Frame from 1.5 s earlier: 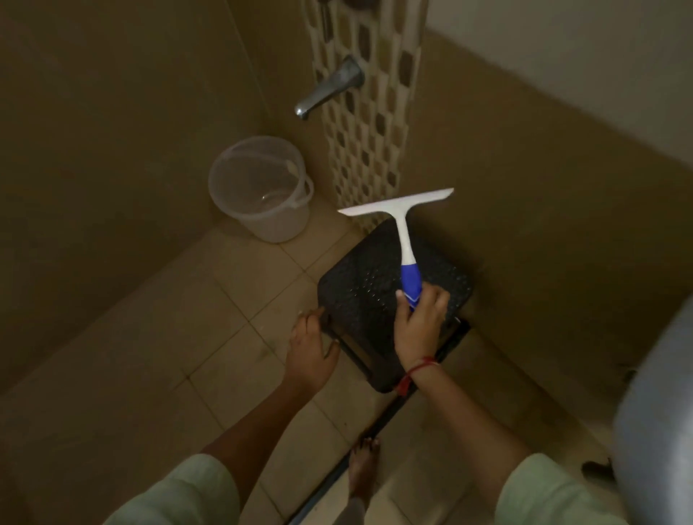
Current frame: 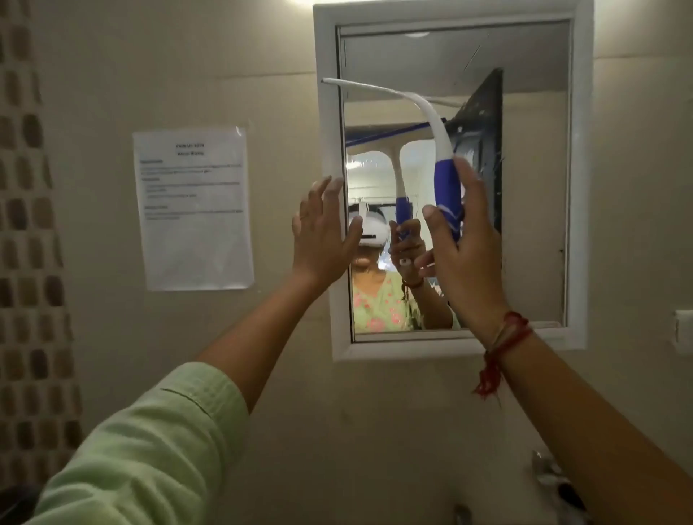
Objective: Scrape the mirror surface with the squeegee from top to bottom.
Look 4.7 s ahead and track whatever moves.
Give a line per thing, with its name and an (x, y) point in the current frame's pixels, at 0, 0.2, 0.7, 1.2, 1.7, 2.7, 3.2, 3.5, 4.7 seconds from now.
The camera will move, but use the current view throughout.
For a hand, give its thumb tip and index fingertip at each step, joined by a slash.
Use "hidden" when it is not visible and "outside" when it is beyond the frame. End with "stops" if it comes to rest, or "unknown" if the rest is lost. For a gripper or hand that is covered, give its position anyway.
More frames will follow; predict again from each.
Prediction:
white squeegee with blue handle: (444, 152) (421, 102) (416, 76) (420, 109) (418, 138) (419, 187) (418, 200) (416, 176) (416, 234)
left hand: (359, 216)/(339, 180) (345, 192)/(329, 156) (335, 194)/(327, 162) (333, 198)/(327, 165) stops
right hand: (428, 207)/(458, 161) (419, 148)/(440, 103) (411, 122)/(432, 72) (412, 155)/(433, 106) (406, 185)/(429, 137) (399, 238)/(428, 191) (400, 249)/(425, 205) (401, 226)/(428, 180) (401, 283)/(425, 238)

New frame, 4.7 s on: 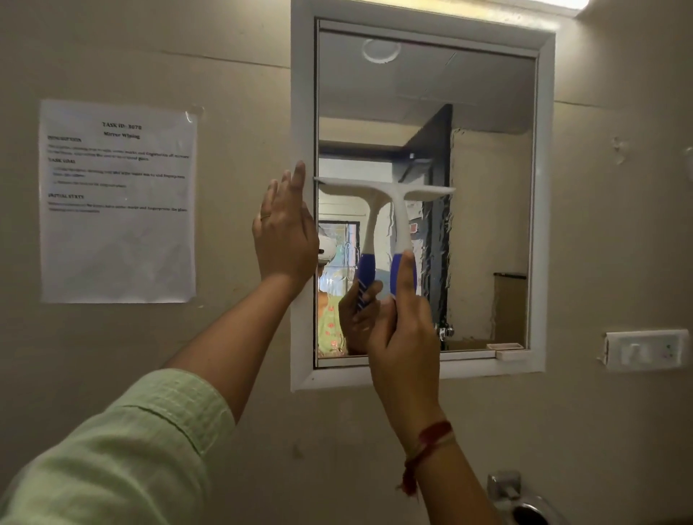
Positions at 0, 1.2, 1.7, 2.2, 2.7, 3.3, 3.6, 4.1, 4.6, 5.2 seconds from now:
white squeegee with blue handle: (403, 245) (403, 254) (405, 283) (401, 295) (403, 333) (399, 390) (406, 345) (406, 361) (405, 388) (402, 432)
right hand: (381, 299)/(410, 250) (382, 310)/(412, 263) (383, 341)/(414, 293) (378, 353)/(408, 308) (380, 398)/(408, 351) (370, 448)/(400, 406) (385, 406)/(413, 363) (389, 421)/(416, 378) (387, 444)/(413, 400) (380, 494)/(406, 447)

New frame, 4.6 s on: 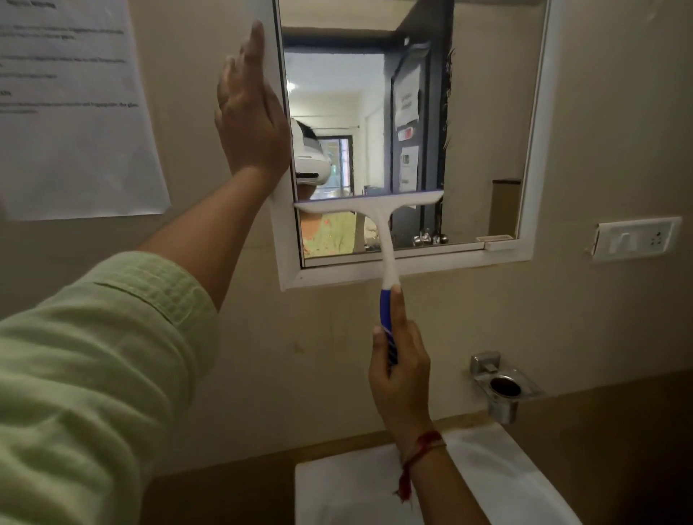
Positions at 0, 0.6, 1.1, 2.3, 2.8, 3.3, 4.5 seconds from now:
white squeegee with blue handle: (390, 276) (388, 317) (393, 316) outside outside outside (448, 41)
left hand: (257, 80)/(247, 29) (257, 79)/(243, 27) (257, 79)/(243, 27) (276, 76)/(256, 23) stops
right hand: (373, 327)/(397, 286) (369, 368)/(391, 328) (381, 368)/(399, 328) outside outside (438, 32)/outside (425, 107)/(460, 45)

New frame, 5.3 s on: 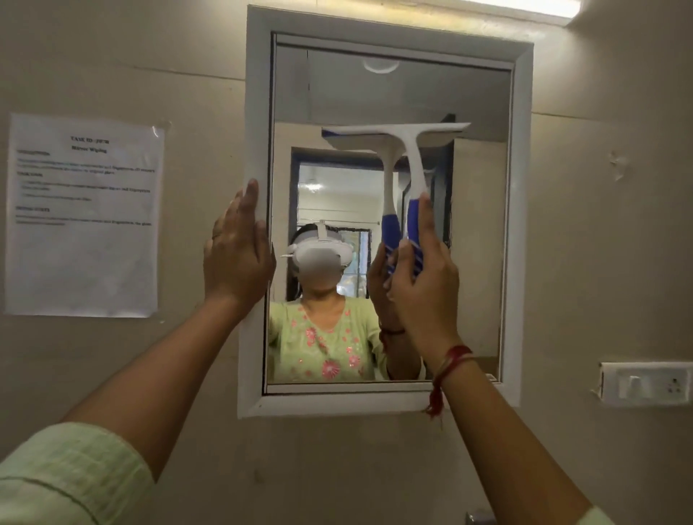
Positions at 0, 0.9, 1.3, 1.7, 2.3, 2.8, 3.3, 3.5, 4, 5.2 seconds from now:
white squeegee with blue handle: (418, 189) (424, 249) (421, 292) (420, 327) (426, 290) (426, 306) (424, 332) (420, 418) (416, 416) (426, 397)
right hand: (401, 239)/(430, 194) (406, 297)/(437, 256) (403, 343)/(430, 302) (400, 378)/(427, 336) (407, 340)/(436, 301) (408, 361)/(436, 318) (404, 392)/(432, 347) (392, 479)/(420, 435) (391, 478)/(415, 434) (410, 472)/(438, 415)

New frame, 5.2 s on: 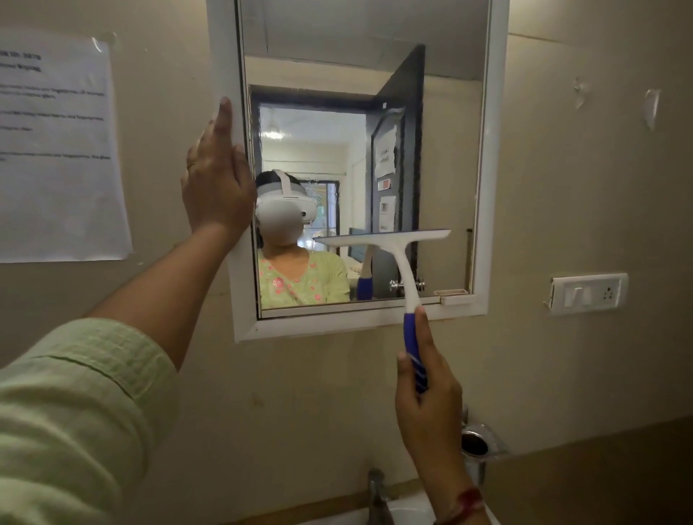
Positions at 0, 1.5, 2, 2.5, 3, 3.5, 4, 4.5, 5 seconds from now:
white squeegee with blue handle: (413, 301) (418, 337) (419, 349) (447, 321) (454, 162) (469, 2) (466, 26) (466, 48) (466, 79)
right hand: (401, 361)/(423, 314) (402, 396)/(426, 348) (402, 409)/(425, 361) (429, 382)/(455, 337) (443, 211)/(471, 162) (462, 57)/(487, 3) (453, 80)/(484, 25) (454, 101)/(483, 48) (453, 131)/(483, 79)

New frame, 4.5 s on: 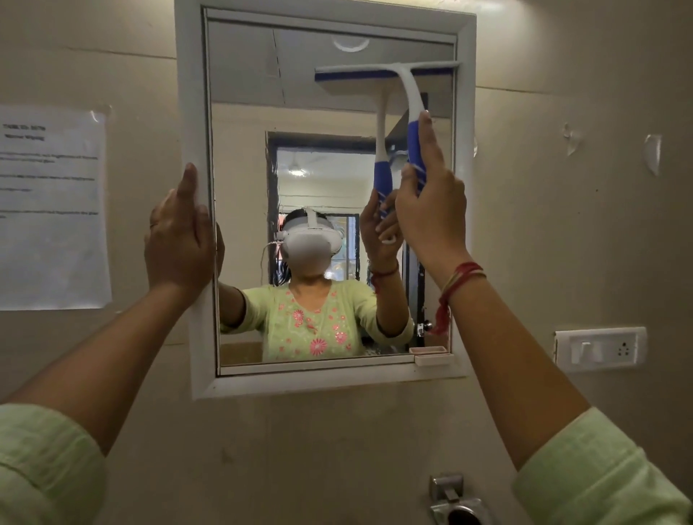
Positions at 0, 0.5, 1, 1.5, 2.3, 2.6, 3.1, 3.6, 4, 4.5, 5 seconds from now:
white squeegee with blue handle: (416, 114) (416, 143) (412, 174) (409, 213) (408, 299) (405, 329) (398, 368) (402, 393) (406, 382) (405, 393) (400, 407)
right hand: (409, 162)/(433, 113) (407, 192)/(432, 142) (405, 221)/(431, 170) (400, 260)/(425, 215) (394, 350)/(417, 307) (389, 383)/(412, 340) (379, 418)/(398, 376) (382, 448)/(402, 402) (387, 441)/(408, 393) (383, 453)/(408, 404) (376, 466)/(403, 419)

